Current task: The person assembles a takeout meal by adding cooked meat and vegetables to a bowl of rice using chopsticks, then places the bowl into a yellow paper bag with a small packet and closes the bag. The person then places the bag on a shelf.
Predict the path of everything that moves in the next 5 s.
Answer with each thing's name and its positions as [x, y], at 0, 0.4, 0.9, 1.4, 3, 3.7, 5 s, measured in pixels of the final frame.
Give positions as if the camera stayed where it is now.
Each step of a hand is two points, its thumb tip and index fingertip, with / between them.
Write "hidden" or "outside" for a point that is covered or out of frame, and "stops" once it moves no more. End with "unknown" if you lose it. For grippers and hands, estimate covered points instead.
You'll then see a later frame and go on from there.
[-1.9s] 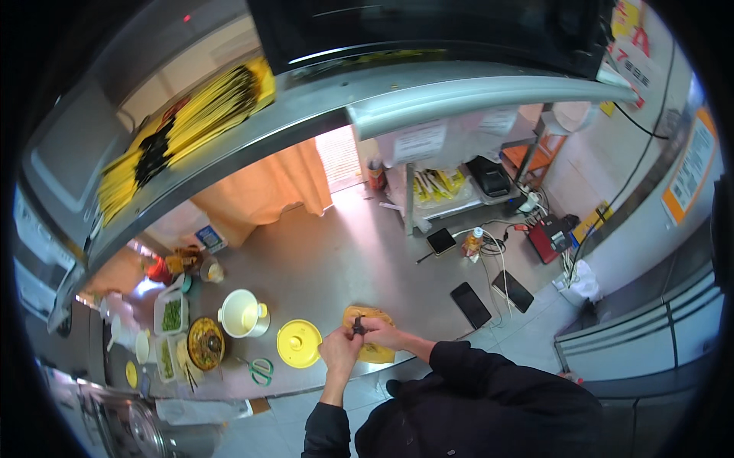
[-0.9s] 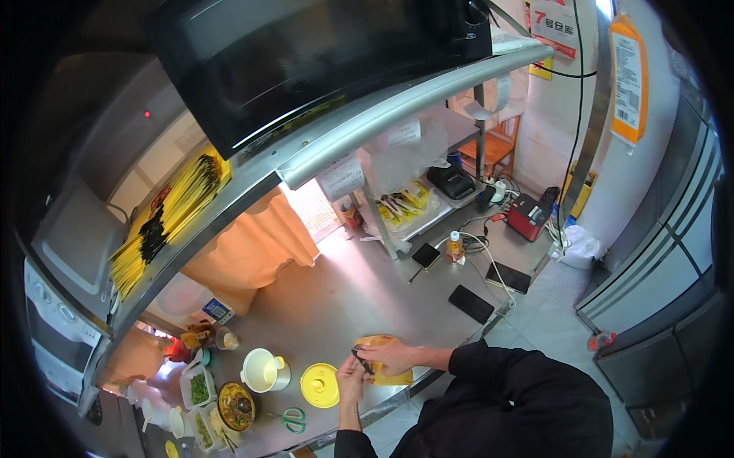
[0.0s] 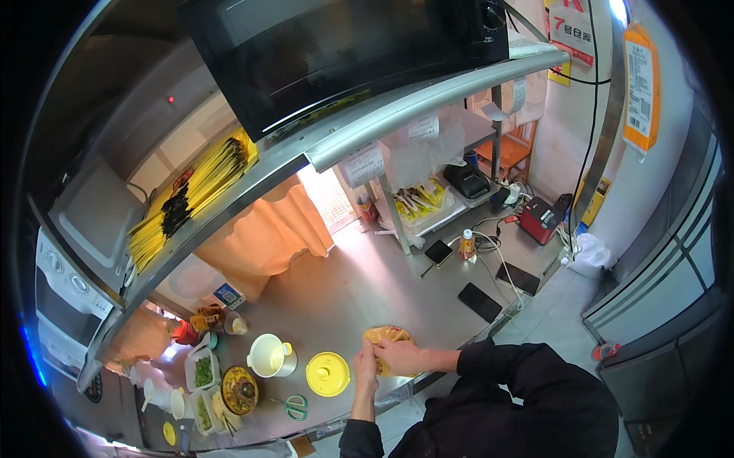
white paper order receipt: [362, 165] [360, 165] [429, 373] [460, 351] [357, 350] [352, 363] [373, 357]
small white piece of tape: hidden hidden hidden hidden [424, 321] [375, 345] [377, 334]
left hand: [367, 340]/[377, 346] [378, 342]/[373, 343] [418, 362]/[417, 351] [485, 334]/[474, 326] [371, 337]/[349, 340] [354, 339]/[356, 338] [371, 329]/[372, 334]
right hand: [384, 362]/[377, 352] [368, 196]/[380, 161] [442, 393]/[442, 395] [491, 338]/[491, 331] [433, 320]/[428, 319] [377, 341]/[378, 340] [380, 337]/[381, 332]

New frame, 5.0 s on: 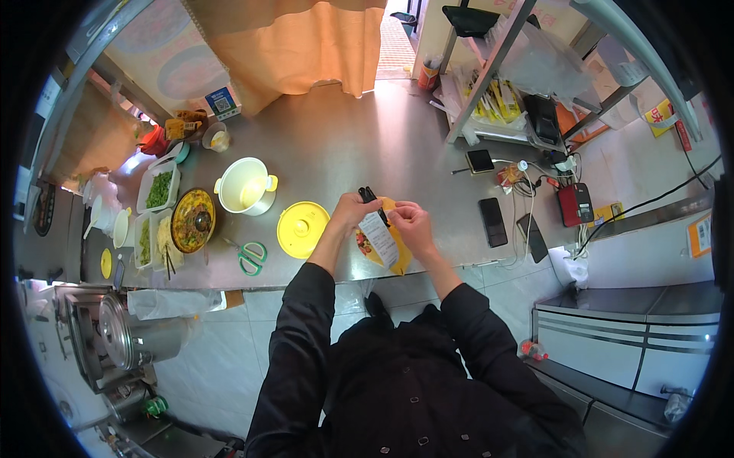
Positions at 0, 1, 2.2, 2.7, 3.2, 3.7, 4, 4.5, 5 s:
yellow takeout bag with black handles: [384, 238] [406, 220] [394, 76] stops
white paper order receipt: [380, 238] [393, 177] hidden hidden hidden hidden hidden hidden hidden
left hand: [382, 202]/[379, 208] [381, 205]/[375, 179] [322, 307]/[319, 305] [297, 304]/[296, 299] [320, 311]/[319, 307] [365, 321]/[361, 316] [372, 324]/[368, 319] [367, 329]/[363, 324] [361, 336]/[356, 334]
right hand: [389, 216]/[392, 210] [405, 193]/[413, 199] [370, 271]/[368, 272] [358, 298]/[357, 298] [386, 293]/[384, 295] [447, 258]/[443, 254] [458, 247]/[453, 241] [523, 149]/[517, 136] [574, 90]/[582, 75]

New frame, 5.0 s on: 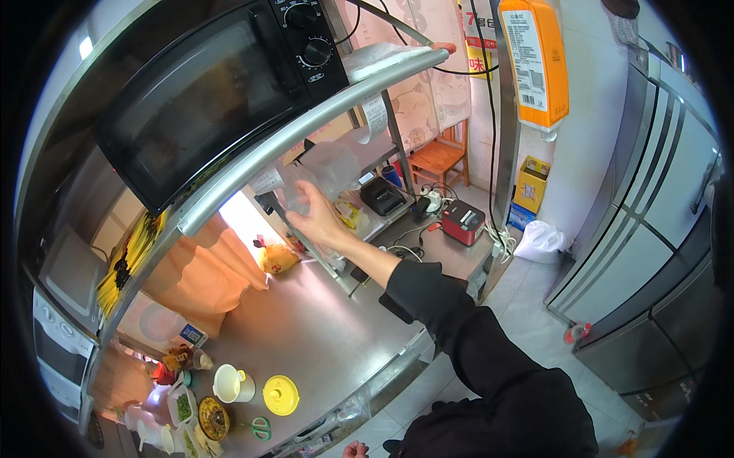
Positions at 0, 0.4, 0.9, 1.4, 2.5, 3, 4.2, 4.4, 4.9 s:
white paper order receipt: [266, 181] [262, 181] [275, 198] [278, 201] [280, 208] [278, 208] [267, 198] [275, 190] [275, 190]
left hand: [360, 445]/[360, 445] [363, 446]/[363, 446] [367, 447]/[365, 445] [368, 448]/[365, 446] [380, 446]/[376, 444] [380, 447]/[377, 444] [384, 445]/[381, 443] [387, 443]/[384, 442] [378, 448]/[376, 447]
right hand: [291, 213]/[297, 189] [271, 197]/[275, 188] [279, 190]/[279, 196] [280, 189]/[281, 197] [282, 192]/[278, 199] [280, 193]/[275, 200] [280, 186]/[278, 186] [287, 182]/[284, 175] [309, 213]/[312, 201]

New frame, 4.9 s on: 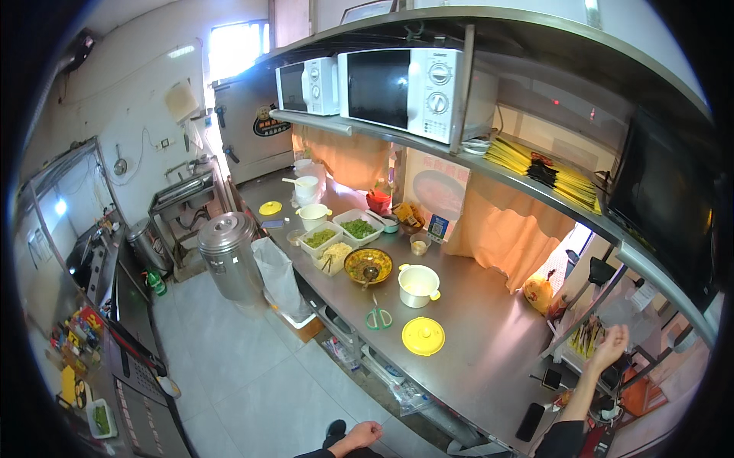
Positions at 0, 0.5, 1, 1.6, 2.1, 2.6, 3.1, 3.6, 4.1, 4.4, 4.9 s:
white microwave door: [292, 87] [292, 87] [292, 87] [292, 87] [292, 87] [282, 91] [285, 92] [260, 100] stops
white pot with yellow lid: hidden hidden hidden hidden hidden hidden [289, 86] [300, 85] [316, 86] [311, 87] [301, 87]
left hand: [384, 432]/[382, 429] [317, 378]/[317, 392] [267, 352]/[270, 358] [254, 277]/[255, 277] [296, 102]/[294, 101] [286, 91]/[286, 93] [281, 90]/[283, 92] [247, 103]/[252, 101] [240, 109]/[247, 103] [240, 109]/[248, 103] [246, 108]/[252, 102]
right hand: [619, 327]/[625, 323] [489, 265]/[498, 257] [418, 190]/[428, 182] [413, 303]/[412, 304] [385, 267]/[385, 268] [357, 268]/[358, 270] [354, 175]/[362, 171] [308, 87]/[317, 79] [321, 83]/[329, 77] [316, 83]/[324, 78] [312, 95]/[317, 95]

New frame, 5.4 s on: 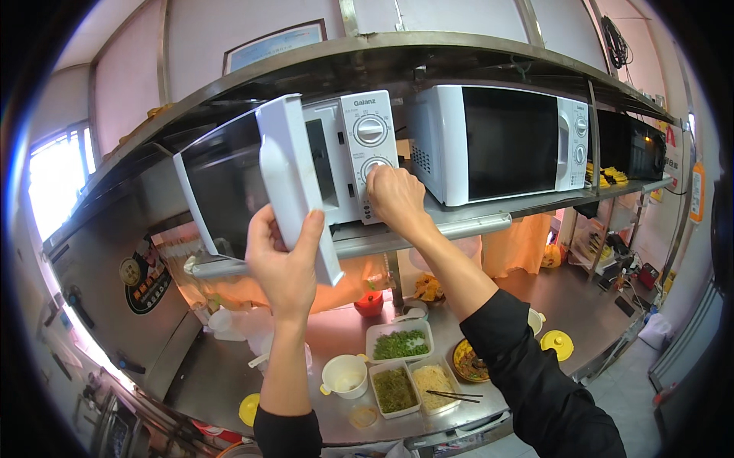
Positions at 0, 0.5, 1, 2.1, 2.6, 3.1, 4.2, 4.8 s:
white microwave door: [255, 189] [267, 177] [293, 163] [293, 163] hidden hidden hidden hidden
white microwave door: [508, 142] [508, 142] [508, 142] [570, 150] hidden hidden hidden hidden
left hand: [316, 214]/[292, 207] [347, 176]/[330, 179] [463, 182]/[447, 174] [598, 152]/[580, 150] unknown
right hand: [380, 176]/[381, 187] [450, 337]/[451, 345] [522, 429]/[523, 433] [568, 404]/[567, 403] [589, 420]/[589, 420] outside [622, 442]/[618, 444] [633, 432]/[631, 433]

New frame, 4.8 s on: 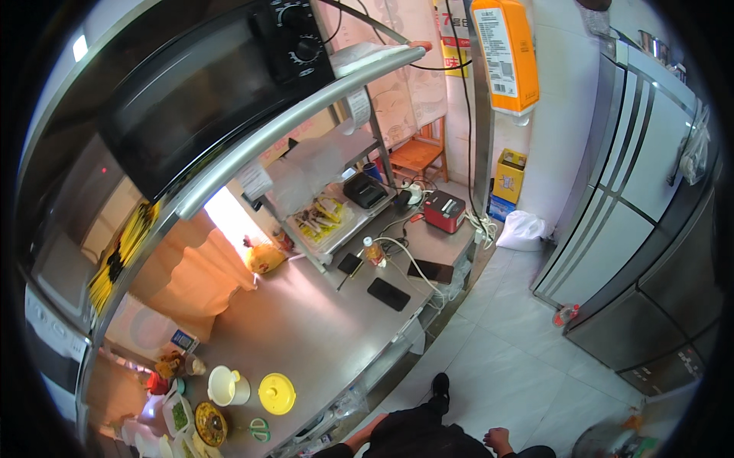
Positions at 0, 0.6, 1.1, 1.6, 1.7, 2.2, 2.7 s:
left hand: [395, 428]/[398, 426] [453, 346]/[450, 341] [466, 354]/[466, 355] [458, 354]/[451, 357] [456, 355]/[451, 357] [459, 358]/[457, 356] [448, 430]/[445, 429]
right hand: [486, 431]/[484, 434] [515, 348]/[512, 351] [473, 342]/[467, 343] [471, 353]/[468, 352] [471, 353]/[469, 353] [469, 336]/[472, 345] [506, 283]/[500, 299]

